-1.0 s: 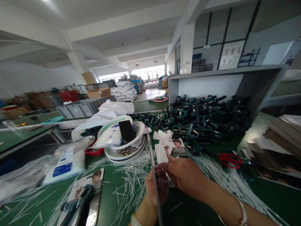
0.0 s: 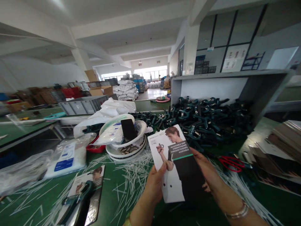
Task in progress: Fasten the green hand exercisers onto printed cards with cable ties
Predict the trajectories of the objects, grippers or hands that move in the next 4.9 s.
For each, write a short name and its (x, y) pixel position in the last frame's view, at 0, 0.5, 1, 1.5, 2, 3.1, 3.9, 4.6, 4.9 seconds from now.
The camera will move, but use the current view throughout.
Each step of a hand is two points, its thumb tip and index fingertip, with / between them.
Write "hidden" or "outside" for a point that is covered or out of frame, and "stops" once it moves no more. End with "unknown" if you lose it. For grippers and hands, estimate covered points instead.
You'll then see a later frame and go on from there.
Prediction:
printed packaging card: (178, 165) (178, 165) (173, 158) (176, 162) (176, 161) (174, 159) (174, 150) (174, 150) (174, 158)
white cable tie: hidden hidden hidden (220, 168) (194, 157) (188, 159) (177, 159) (180, 161) (175, 159)
left hand: (166, 164)/(168, 165) (169, 164)/(170, 166) (168, 152)/(167, 154) (169, 165)/(165, 153) (172, 167)/(164, 157) (173, 168)/(171, 167) (174, 156)/(175, 159) (180, 157)/(179, 161) (174, 156)/(169, 154)

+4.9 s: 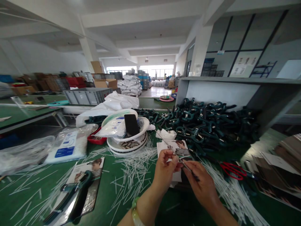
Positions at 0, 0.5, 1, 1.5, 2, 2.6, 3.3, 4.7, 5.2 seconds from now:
printed packaging card: (178, 159) (176, 157) (180, 163) (182, 164) (179, 163) stops
white cable tie: (179, 160) (171, 169) (184, 174) stops
green hand exerciser: hidden hidden (196, 143) (184, 145) (181, 161) (181, 160) (181, 161) (178, 157) (178, 158)
left hand: (178, 156)/(172, 155) (162, 161)/(162, 163) (168, 168)/(165, 157) (171, 170)/(169, 158) (169, 165)/(168, 159) (179, 180)/(181, 174) (174, 169)/(177, 168) (176, 152)/(179, 153) (175, 155)/(181, 156)
right hand: (187, 170)/(182, 162) (179, 178)/(174, 171) (201, 145)/(200, 143) (184, 145)/(185, 143) (197, 177)/(185, 166) (181, 161)/(180, 163) (180, 158)/(179, 158) (179, 157)/(182, 148) (179, 156)/(180, 149)

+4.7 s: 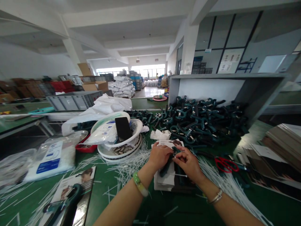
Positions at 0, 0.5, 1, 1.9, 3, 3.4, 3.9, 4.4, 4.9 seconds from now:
white cable tie: (181, 175) (181, 175) (181, 175) hidden (167, 183) (164, 171) stops
green hand exerciser: (173, 158) (173, 159) (172, 160) (173, 161) (169, 163) stops
left hand: (170, 153)/(174, 154) (170, 157)/(175, 156) (174, 155)/(175, 156) (171, 163)/(171, 157) (160, 176)/(160, 178) (161, 173)/(163, 172) (160, 171)/(163, 172) (160, 172)/(164, 171) (165, 173)/(166, 172)
right hand: (174, 158)/(176, 148) (173, 157)/(174, 149) (174, 156)/(173, 155) (177, 169)/(174, 171) (175, 185)/(175, 188) (166, 172)/(166, 172) (167, 171)/(166, 172) (166, 171)/(165, 172) (169, 171)/(166, 173)

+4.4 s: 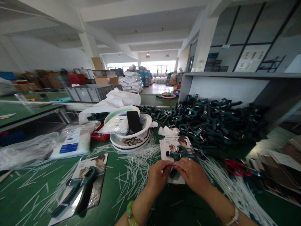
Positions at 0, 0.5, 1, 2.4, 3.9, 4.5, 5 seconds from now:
printed packaging card: (182, 159) (182, 159) (182, 159) (185, 158) (191, 162) (187, 161) (187, 160)
green hand exerciser: (180, 158) (180, 158) (180, 158) (181, 154) (188, 158) stops
red-handled scissors: (240, 169) (240, 169) (240, 169) (240, 169) (232, 167) (202, 160) (198, 157)
left hand: (170, 166)/(173, 165) (174, 167)/(176, 167) (171, 168)/(171, 164) (169, 161)/(168, 161) (182, 159)/(181, 161) stops
right hand: (176, 166)/(174, 167) (179, 165)/(177, 167) (182, 158)/(180, 162) (178, 167)/(176, 170) (238, 169)/(235, 167) (209, 163)/(198, 155) (201, 160)/(192, 153)

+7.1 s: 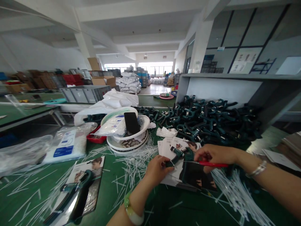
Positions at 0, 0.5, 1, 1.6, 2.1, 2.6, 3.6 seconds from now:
printed packaging card: (185, 164) (140, 167) (83, 171) stops
green hand exerciser: (182, 160) (136, 167) (76, 175) stops
red-handled scissors: (206, 164) (236, 159) (247, 167) stops
printed packaging card: hidden (188, 164) (188, 164) (180, 161) (176, 158) (180, 152) (188, 154)
white cable tie: hidden hidden hidden (207, 153) (196, 155) (191, 159) (198, 167)
right hand: (203, 172)/(196, 164) (237, 160)/(235, 162) (215, 165)/(213, 169) (209, 155)/(207, 160) (194, 155)/(195, 160) (189, 155)/(193, 163) (191, 156)/(195, 166)

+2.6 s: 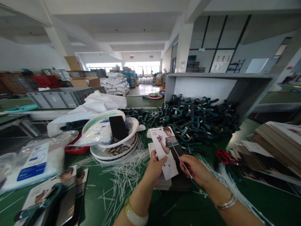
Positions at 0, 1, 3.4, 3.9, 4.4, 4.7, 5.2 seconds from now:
printed packaging card: (171, 153) (178, 155) (184, 166) (186, 165) (184, 162) (183, 164) (186, 169)
white cable tie: (182, 161) (188, 169) hidden hidden hidden hidden hidden
left hand: (168, 158)/(163, 150) (174, 162)/(170, 151) (172, 164)/(174, 155) (176, 166)/(179, 161) (176, 165)/(178, 160) (177, 167)/(178, 165) (179, 168)/(179, 166)

